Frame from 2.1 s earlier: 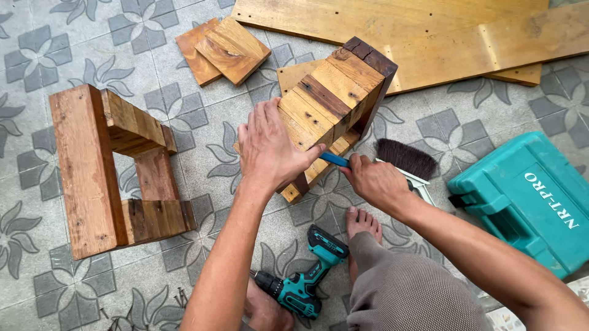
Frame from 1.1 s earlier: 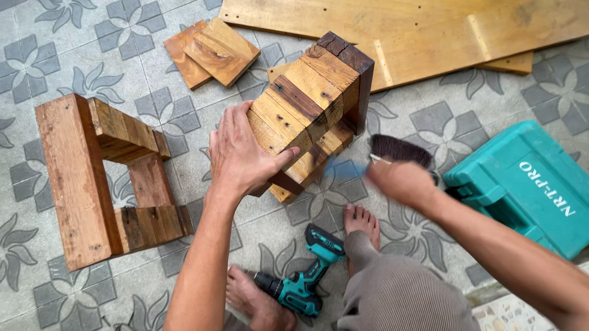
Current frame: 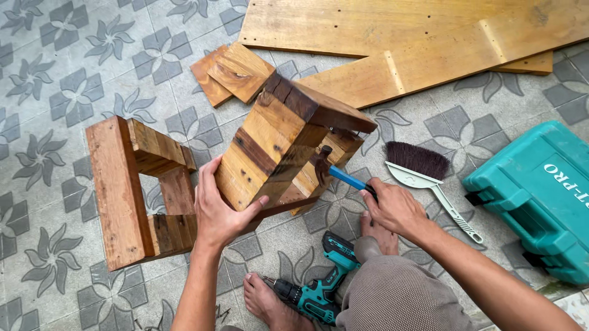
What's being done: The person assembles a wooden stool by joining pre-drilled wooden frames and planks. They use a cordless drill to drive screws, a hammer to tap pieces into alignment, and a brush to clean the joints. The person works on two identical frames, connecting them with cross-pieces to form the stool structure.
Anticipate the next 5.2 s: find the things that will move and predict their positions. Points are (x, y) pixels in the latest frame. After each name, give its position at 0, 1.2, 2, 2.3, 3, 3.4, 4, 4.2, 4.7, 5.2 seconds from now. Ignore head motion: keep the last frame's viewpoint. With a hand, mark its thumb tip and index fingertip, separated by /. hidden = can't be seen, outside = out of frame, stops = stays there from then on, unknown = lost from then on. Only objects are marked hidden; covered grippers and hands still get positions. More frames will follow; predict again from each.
striped wooden stool frame: (290, 147) (297, 154) (275, 175) (273, 175) (280, 141) (338, 82) (328, 108) (329, 104) (329, 113) (331, 119)
blue-handled claw hammer: (354, 182) (341, 148) (394, 208) (404, 205) (401, 204) (399, 203) (399, 203) (399, 203) (404, 208) (343, 198)
notched reddish-brown plank: (324, 103) (316, 125) (272, 163) (268, 166) (272, 123) (277, 124) (254, 153) (259, 154) (270, 157) (265, 161)
left hand: (265, 199)/(219, 157) (261, 217)/(214, 179) (257, 231)/(241, 214) (210, 246)/(212, 228) (289, 146)/(249, 92) (296, 149)/(267, 114) (264, 182)/(219, 111) (301, 169)/(268, 74) (324, 118)/(302, 59) (329, 133)/(302, 77)
right hand: (362, 195)/(371, 193) (333, 156)/(346, 153) (399, 222)/(409, 216) (398, 207)/(409, 197) (314, 133)/(337, 90) (336, 86)/(333, 63) (322, 141)/(321, 119) (358, 172)/(381, 142) (408, 204)/(407, 205) (343, 199)/(333, 204)

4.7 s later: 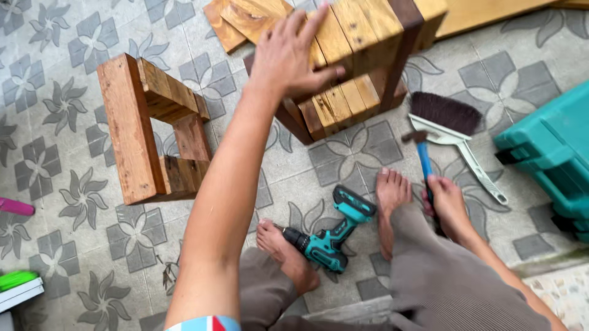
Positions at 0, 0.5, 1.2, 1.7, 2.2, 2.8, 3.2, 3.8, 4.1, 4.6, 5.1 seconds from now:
blue-handled claw hammer: (428, 177) (359, 160) (360, 140) (354, 145) (354, 146) (329, 161) (340, 148) (341, 159) (324, 164) (329, 160) (342, 149)
notched reddish-brown plank: (283, 112) (277, 116) (263, 104) (255, 97) (250, 98) (253, 99) (251, 99) (248, 101) (249, 100) (245, 101) (241, 105)
left hand: (344, 70)/outside (349, 87)/(321, 18) (350, 93)/(327, 22) (347, 94)/(323, 21) (345, 98)/(320, 26) (348, 97)/(323, 25) (347, 97)/(320, 24) (345, 99)/(319, 27) (345, 100)/(320, 29) (341, 99)/(316, 29) (336, 102)/(310, 33)
right hand: (434, 173)/(432, 175) (361, 163)/(350, 168) (364, 141)/(355, 150) (358, 147)/(353, 159) (356, 148)/(351, 160) (344, 159)/(341, 171) (349, 148)/(344, 158) (345, 161)/(342, 172) (337, 165)/(335, 175) (333, 161)/(332, 173) (343, 152)/(339, 165)

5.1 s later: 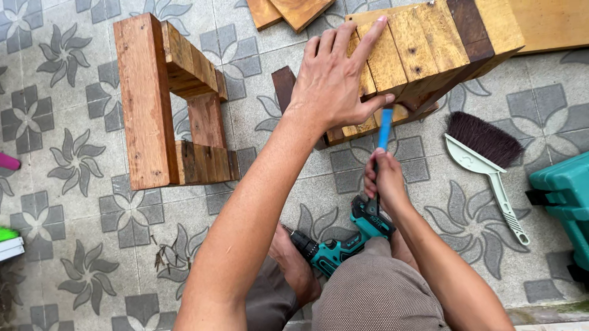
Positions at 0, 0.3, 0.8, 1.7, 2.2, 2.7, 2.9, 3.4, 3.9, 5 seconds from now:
striped wooden stool frame: (407, 63) (406, 64) (406, 65) (410, 65) (408, 65) (408, 67) (408, 66) (402, 73) (399, 78) (507, 86)
blue-handled claw hammer: (381, 152) (369, 162) (383, 153) (346, 169) (351, 173) (412, 177) (444, 195) (466, 214) stops
notched reddish-brown plank: (286, 90) (285, 91) (281, 94) (275, 104) (243, 143) (239, 140) (239, 140) (239, 140) (243, 139) (232, 129)
small reddish wooden block: hidden hidden hidden hidden hidden hidden hidden (309, 127) (301, 128) (386, 94)
left hand: (390, 101)/(382, 16) (391, 100)/(381, 14) (387, 102)/(376, 16) (384, 102)/(375, 16) (380, 102)/(370, 18) (384, 103)/(371, 22) (393, 100)/(371, 20) (269, 145)/(279, 158) (273, 135)/(254, 140) (390, 141)/(347, 82)
right hand: (374, 152)/(368, 164) (364, 161)/(360, 174) (374, 158)/(367, 170) (348, 170)/(350, 183) (348, 174)/(348, 187) (411, 182)/(414, 188) (442, 206)/(454, 210) (457, 206)/(483, 195) (347, 131)/(311, 42) (395, 227)/(399, 223)

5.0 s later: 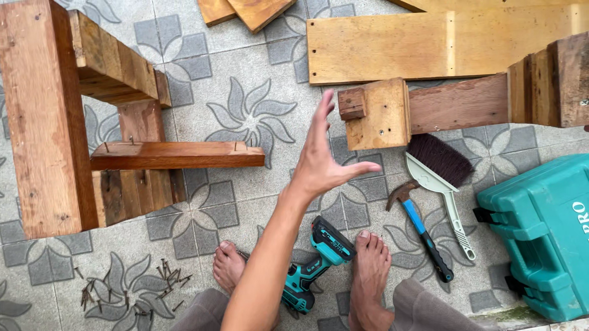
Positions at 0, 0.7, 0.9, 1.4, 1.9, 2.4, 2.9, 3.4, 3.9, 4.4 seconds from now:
striped wooden stool frame: (465, 103) (380, 111) (379, 110) (380, 111) (388, 106) stops
blue-handled claw hammer: (421, 230) (421, 230) (421, 230) (421, 230) (421, 230) (424, 221) (427, 222) (425, 222) (435, 225) (443, 229)
notched reddish-brown plank: (177, 155) (177, 155) (177, 155) (177, 155) (177, 155) (177, 155) (177, 155) (221, 153) (209, 129) (550, 129)
small reddish wooden block: (352, 104) (276, 107) (273, 106) (272, 108) (283, 103) (279, 105) (285, 98) stops
left hand: (370, 169)/(322, 101) (322, 158)/(276, 82) (314, 140)/(278, 89) (304, 120)/(279, 92) (260, 111)/(260, 85) (292, 120)/(264, 86) (208, 161)/(204, 171) (239, 159)/(228, 147) (230, 173)/(190, 116) (438, 140)/(409, 34)
right hand: (364, 243)/(367, 237) (370, 229)/(380, 230) (369, 229)/(377, 230) (389, 195)/(398, 182) (409, 219)/(430, 201) (417, 225)/(430, 217) (416, 225)/(429, 216) (416, 226)/(429, 218) (422, 224)/(435, 215) outside/(560, 72)

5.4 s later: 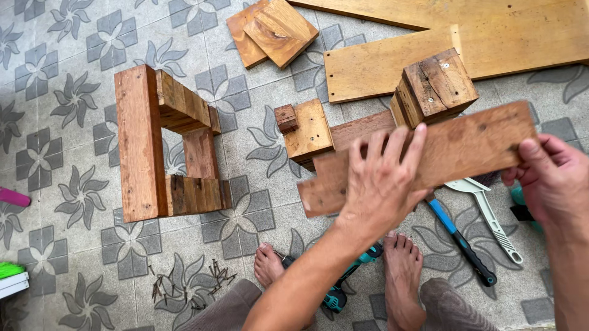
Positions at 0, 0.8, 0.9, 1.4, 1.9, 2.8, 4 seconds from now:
notched reddish-brown plank: (421, 158) (441, 130) (456, 146) (454, 175) (407, 173) stops
left hand: (425, 195)/(417, 128) (449, 160)/(444, 94) (463, 174)/(460, 111) (386, 174)/(377, 162) (303, 132)/(277, 102) (310, 129)/(293, 109) (308, 116)/(284, 106)
right hand: (527, 145)/(519, 151) (524, 129)/(518, 132) (532, 147)/(525, 149) (549, 177)/(528, 182) (476, 168)/(470, 172) (307, 163)/(318, 98) (310, 162)/(320, 99)

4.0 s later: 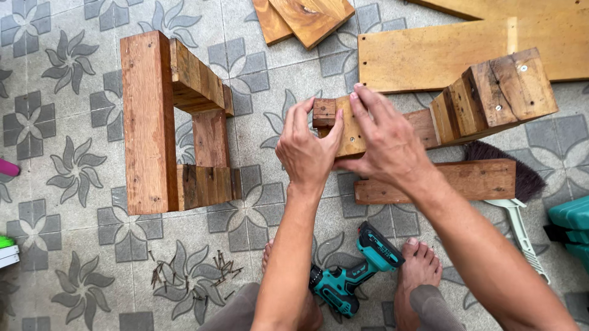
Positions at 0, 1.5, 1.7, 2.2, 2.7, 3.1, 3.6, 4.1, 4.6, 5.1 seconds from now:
striped wooden stool frame: (433, 120) (434, 115) (438, 117) (440, 115) (442, 111) (442, 112) (442, 112) (441, 111) (439, 111) (448, 105)
left hand: (340, 113)/(311, 99) (338, 116)/(301, 102) (339, 115)/(305, 97) (332, 134)/(329, 95) (335, 140)/(328, 100) (340, 134)/(324, 99) (339, 130)/(317, 104) (342, 131)/(326, 100) (342, 132)/(321, 102) (331, 139)/(330, 103)
right hand: (338, 166)/(357, 93) (322, 165)/(358, 97) (317, 164)/(360, 98) (325, 168)/(358, 101) (323, 166)/(358, 102) (323, 167)/(359, 102) (322, 167)/(359, 102) (321, 173)/(359, 102) (325, 166)/(359, 103) (320, 167)/(357, 103)

